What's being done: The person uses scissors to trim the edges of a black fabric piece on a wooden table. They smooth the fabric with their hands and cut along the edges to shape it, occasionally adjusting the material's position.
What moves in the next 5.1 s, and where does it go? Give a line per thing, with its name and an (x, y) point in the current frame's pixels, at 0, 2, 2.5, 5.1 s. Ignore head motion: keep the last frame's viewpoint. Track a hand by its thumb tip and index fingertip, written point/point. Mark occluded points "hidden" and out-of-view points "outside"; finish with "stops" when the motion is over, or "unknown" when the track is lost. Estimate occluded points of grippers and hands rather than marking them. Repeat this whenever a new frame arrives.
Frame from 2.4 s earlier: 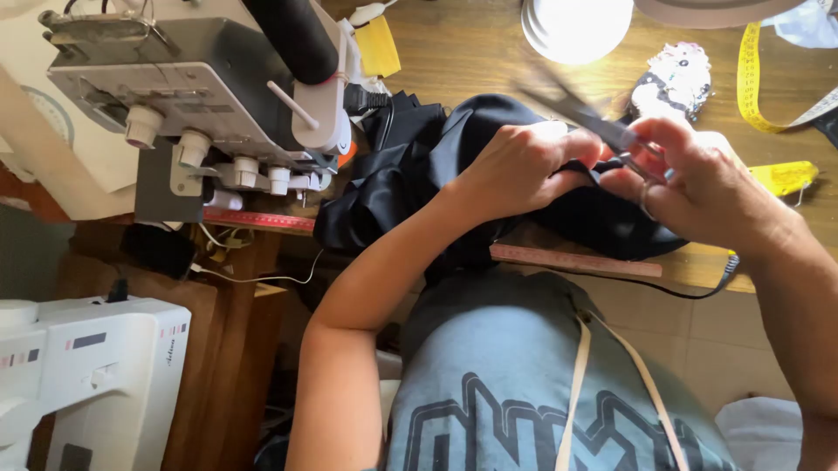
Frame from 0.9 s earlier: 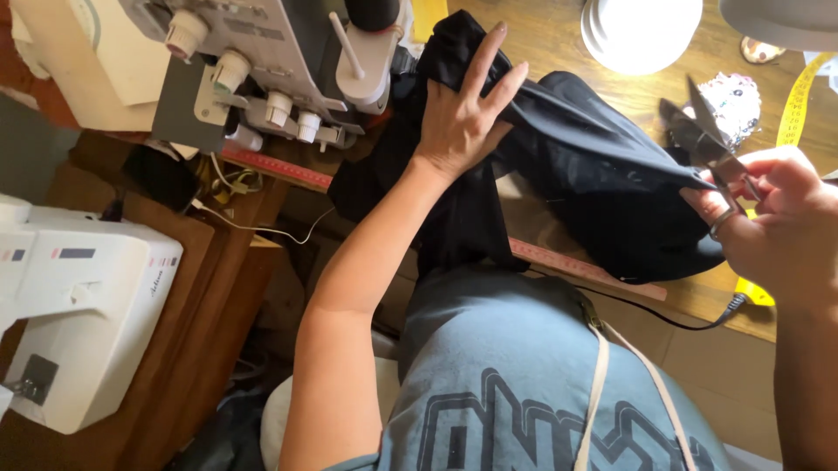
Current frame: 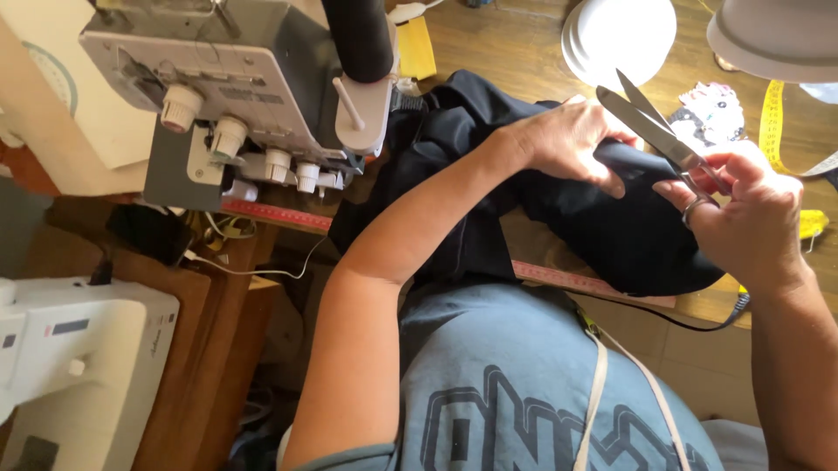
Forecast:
metal scissors: (676, 149) (792, 201) (658, 379) hidden
left hand: (619, 195)/(615, 172) (610, 109)/(626, 106) (590, 109)/(626, 126) (605, 111)/(647, 126)
right hand: (665, 186)/(702, 168) (796, 280)/(800, 207) (696, 435)/(646, 361) unknown

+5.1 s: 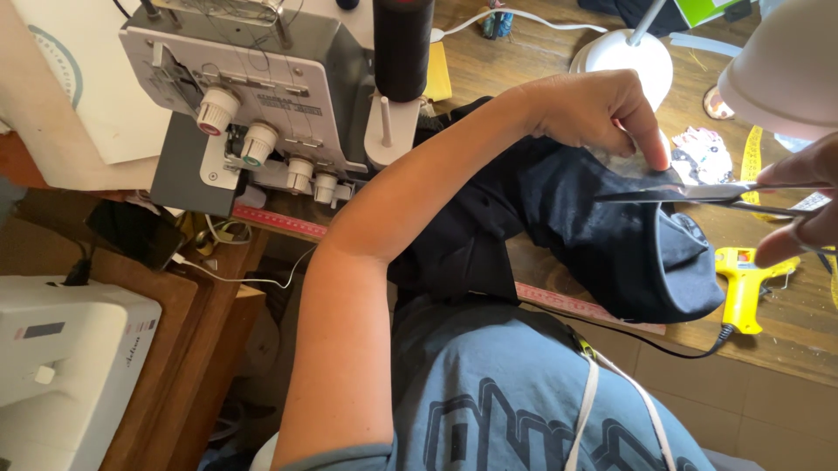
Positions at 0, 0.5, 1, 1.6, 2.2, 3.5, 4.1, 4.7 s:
metal scissors: hidden (682, 199) (676, 200) (658, 198) (649, 199) (620, 200) (628, 195) (672, 244)
black fabric piece: (557, 209) (556, 210) (551, 211) (552, 209) (547, 211) (537, 207) (540, 208) (549, 201)
left hand: (625, 150)/(664, 167) (624, 151)/(667, 167) (635, 154)/(670, 168) (641, 151)/(675, 170) (638, 150)/(672, 169) (634, 135)/(662, 146) (536, 153)/(536, 148) (552, 165)/(553, 134)

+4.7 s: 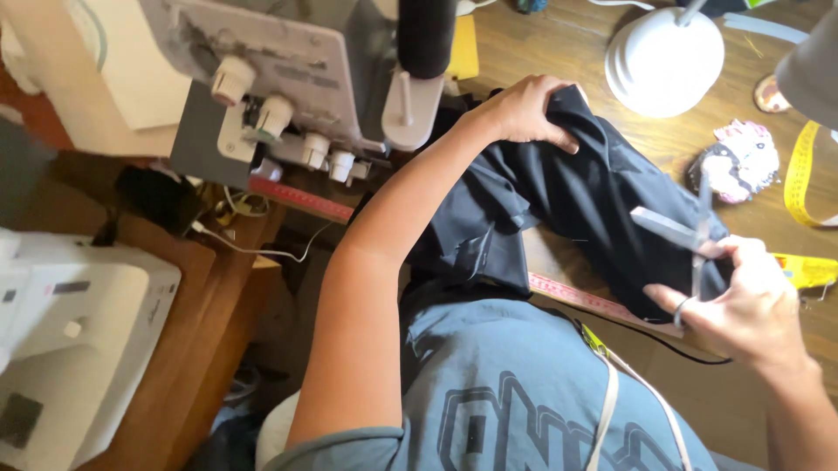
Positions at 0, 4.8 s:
metal scissors: (699, 243) (673, 177)
black fabric piece: (570, 190) (554, 198)
left hand: (576, 152)/(580, 118) (553, 210)/(544, 233)
right hand: (660, 297)/(713, 253) (780, 163)/(750, 168)

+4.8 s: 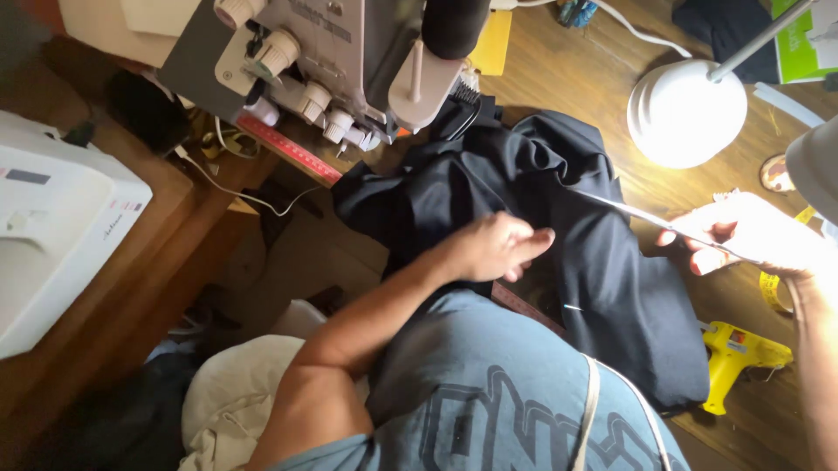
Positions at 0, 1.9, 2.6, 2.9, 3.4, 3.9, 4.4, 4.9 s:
metal scissors: (674, 228) (724, 299) (588, 312) (584, 293) (591, 306) (578, 300) (568, 295) (562, 279)
black fabric piece: (557, 216) (547, 218) (537, 220) (534, 218) (529, 235) stops
left hand: (553, 227)/(537, 248) (518, 199)/(524, 185) (489, 189)/(525, 180) (490, 206)/(499, 201) (488, 261)/(512, 248) (502, 226)/(525, 232) (499, 225)/(519, 225) (495, 223)/(514, 221)
right hand: (781, 241)/(750, 238) (754, 387)/(735, 356) (628, 345)/(608, 379) (605, 328)/(582, 348) (609, 344)/(592, 364) (575, 343)/(575, 351) (561, 352)/(573, 353) (556, 321)/(569, 334)

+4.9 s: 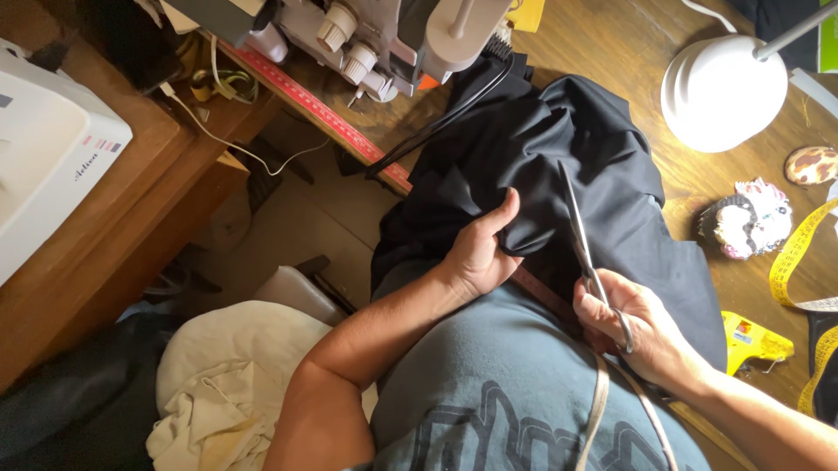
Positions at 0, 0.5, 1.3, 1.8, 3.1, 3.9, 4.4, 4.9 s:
metal scissors: (584, 254) (581, 230) (607, 229) (738, 279) (708, 201) hidden hidden hidden
black fabric piece: (553, 203) (553, 197) (585, 193) (603, 200) (602, 194) (600, 183) stops
left hand: (517, 190)/(536, 190) (515, 187)/(532, 183) (570, 169)/(543, 200) (594, 141)/(598, 144) (603, 137)/(609, 136) (633, 136)/(604, 113) (618, 139)/(611, 120) (616, 133)/(622, 131)
right hand: (575, 297)/(585, 312) (576, 268)/(586, 290) (606, 275)/(631, 300) (759, 309)/(733, 299) (736, 253)/(708, 217) unknown

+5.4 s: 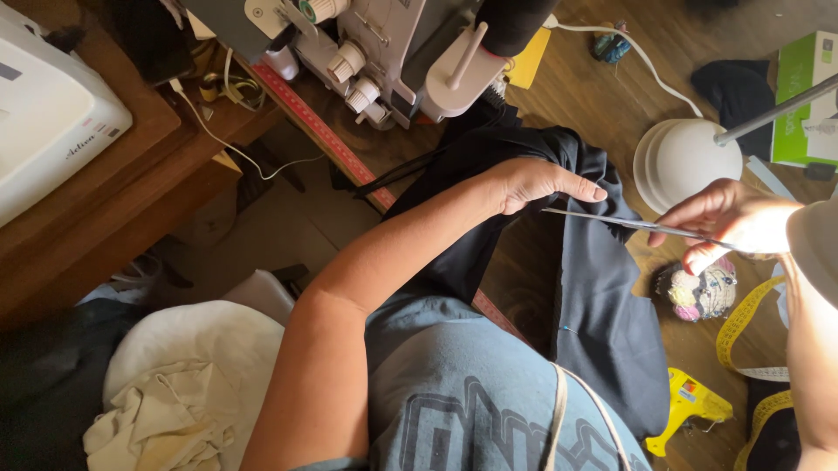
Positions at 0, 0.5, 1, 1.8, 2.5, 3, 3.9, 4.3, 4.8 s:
metal scissors: (649, 226) (641, 222) (640, 225) (628, 223) (733, 343) outside outside stops
black fabric piece: (583, 238) (586, 239) (587, 240) (590, 243) (606, 300) (618, 338) (613, 293) (612, 270) (609, 250)
left hand: (602, 199)/(605, 192) (609, 202)/(605, 203) (612, 203)/(613, 202) (617, 202)/(618, 204) (566, 277)/(569, 225) (618, 289)/(637, 315) (561, 279)/(579, 289) (564, 275)/(581, 279) (548, 278)/(584, 250)
right hand: (691, 270)/(655, 234) (685, 263)/(645, 240) (680, 268)/(644, 237) (668, 260)/(634, 224) (709, 385)/(707, 366) outside (637, 374)/(657, 375) (662, 339)/(657, 349) (684, 319)/(680, 322)

